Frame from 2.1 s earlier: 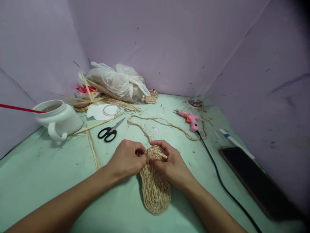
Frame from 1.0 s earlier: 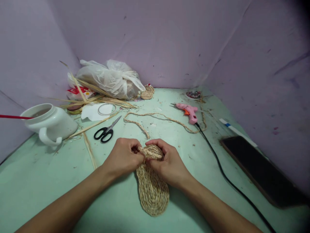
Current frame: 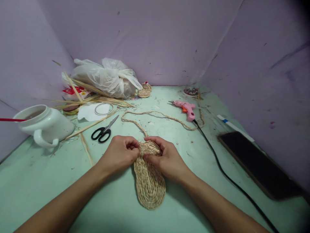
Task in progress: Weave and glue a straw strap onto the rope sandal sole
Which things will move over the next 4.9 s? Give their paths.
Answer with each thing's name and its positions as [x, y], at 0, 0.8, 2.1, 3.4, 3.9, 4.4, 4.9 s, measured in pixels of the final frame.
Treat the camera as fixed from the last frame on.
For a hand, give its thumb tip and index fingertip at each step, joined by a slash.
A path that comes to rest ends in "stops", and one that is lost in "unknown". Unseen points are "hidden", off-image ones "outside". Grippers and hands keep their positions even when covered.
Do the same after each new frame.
woven rope sandal sole: [149, 177] [144, 169] [149, 170] hidden [148, 186] [146, 183] [146, 173]
short braided straw strap: [149, 150] [151, 149] [151, 174] hidden hidden hidden [164, 151]
left hand: [137, 152]/[141, 153] [134, 149]/[137, 153] [141, 182]/[148, 183] [147, 180]/[149, 180] [148, 165]/[147, 174] [146, 164]/[148, 171] [149, 153]/[153, 150]
right hand: [145, 157]/[143, 141] [145, 160]/[149, 133] [156, 173]/[155, 176] [160, 170]/[163, 165] [166, 164]/[163, 160] [161, 157]/[162, 156] [166, 132]/[159, 137]

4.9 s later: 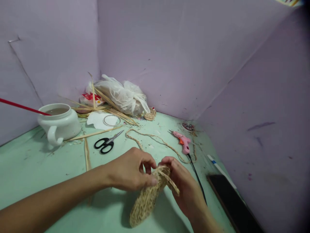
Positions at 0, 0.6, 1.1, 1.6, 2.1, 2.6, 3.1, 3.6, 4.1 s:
woven rope sandal sole: [148, 196] [144, 192] [149, 203] [149, 193] [148, 191] [149, 188] [150, 188] [145, 185] [148, 188]
short braided straw strap: [168, 178] [154, 166] [156, 170] [152, 166] [149, 165] [149, 163] [149, 163] [145, 161] [150, 163]
left hand: [155, 176]/[157, 174] [149, 170]/[146, 169] [150, 177]/[149, 176] [145, 164]/[146, 160] [141, 163]/[142, 163] [143, 164]/[141, 163] [142, 164]/[141, 163] [141, 162]/[140, 161] [145, 162]/[143, 157]
right hand: [172, 162]/[164, 163] [152, 174]/[152, 169] [150, 173]/[150, 171] [151, 173]/[154, 161] [151, 172]/[155, 161] [155, 165]/[158, 163] [155, 166]/[158, 166] [180, 159]/[181, 155] [149, 169]/[150, 160]

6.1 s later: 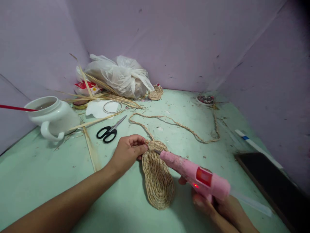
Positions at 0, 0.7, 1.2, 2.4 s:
woven rope sandal sole: [157, 176] [157, 177] [158, 177] [167, 183]
short braided straw strap: [155, 148] [152, 147] [152, 147] [169, 160]
pink hot glue gun: [199, 177] [186, 169] [186, 168] [193, 132]
left hand: [150, 147]/[148, 146] [150, 148]/[147, 147] [150, 148]/[148, 148] [158, 151]/[162, 153]
right hand: [194, 198]/[185, 180] [182, 186]/[179, 185] [180, 187]/[174, 183] [173, 148]/[179, 148]

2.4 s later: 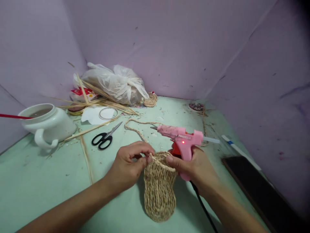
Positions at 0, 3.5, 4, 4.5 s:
woven rope sandal sole: [159, 188] [161, 171] [161, 175] [162, 178]
short braided straw strap: [162, 165] [167, 170] [168, 173] [167, 175]
pink hot glue gun: [183, 138] hidden hidden [201, 133]
left hand: [152, 157]/[156, 158] [153, 163]/[157, 164] [152, 169]/[157, 166] [149, 172]/[157, 168]

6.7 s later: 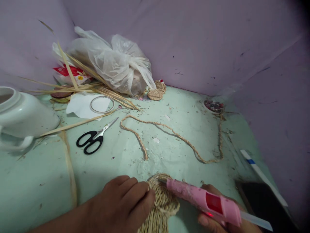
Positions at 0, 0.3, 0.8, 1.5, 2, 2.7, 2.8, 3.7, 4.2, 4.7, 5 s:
woven rope sandal sole: [157, 214] [157, 214] [155, 218] [163, 231] [162, 228] [161, 226] [161, 226] [164, 227] [146, 222] [145, 208] [158, 217]
short braided straw strap: [166, 211] [166, 210] [164, 209] [169, 223] [162, 215] [159, 215] [158, 215] [165, 217] [165, 194] [151, 170] [158, 176]
left hand: [145, 203]/[153, 194] [143, 204]/[154, 194] [138, 199]/[154, 193] [153, 196]/[164, 201] [152, 194]/[158, 194] [149, 195]/[158, 196] [148, 195]/[158, 196] [151, 192]/[162, 190] [155, 195]/[155, 194] [148, 179]/[146, 168] [155, 191]/[152, 180]

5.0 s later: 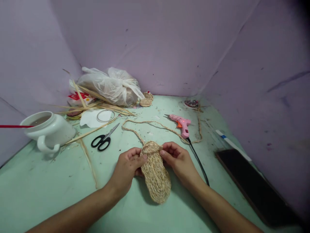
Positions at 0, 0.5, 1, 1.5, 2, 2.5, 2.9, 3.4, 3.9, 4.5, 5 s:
woven rope sandal sole: [155, 173] [152, 178] [152, 191] [151, 190] [151, 190] [151, 189] [151, 177] [155, 184] [155, 184] [152, 182] [151, 176]
short braided straw strap: [152, 150] [151, 155] [155, 156] [154, 157] [153, 157] [153, 158] [150, 155] [154, 159] [152, 158] [154, 156] [151, 156]
left hand: [150, 156]/[149, 155] [151, 159]/[150, 157] [150, 164]/[153, 168] [148, 164]/[152, 166] [148, 163]/[152, 165] [148, 164]/[152, 165] [146, 159]/[146, 158] [145, 157]/[147, 157] [143, 155]/[145, 156] [147, 159]/[149, 156] [144, 156]/[144, 153]
right hand: [158, 150]/[162, 150] [159, 155]/[163, 142] [153, 158]/[151, 153] [154, 157]/[152, 157] [153, 157]/[152, 158] [152, 158]/[151, 157] [155, 155]/[161, 141] [151, 167]/[152, 152] [152, 166]/[153, 152] [152, 159]/[152, 153] [157, 159]/[158, 145]

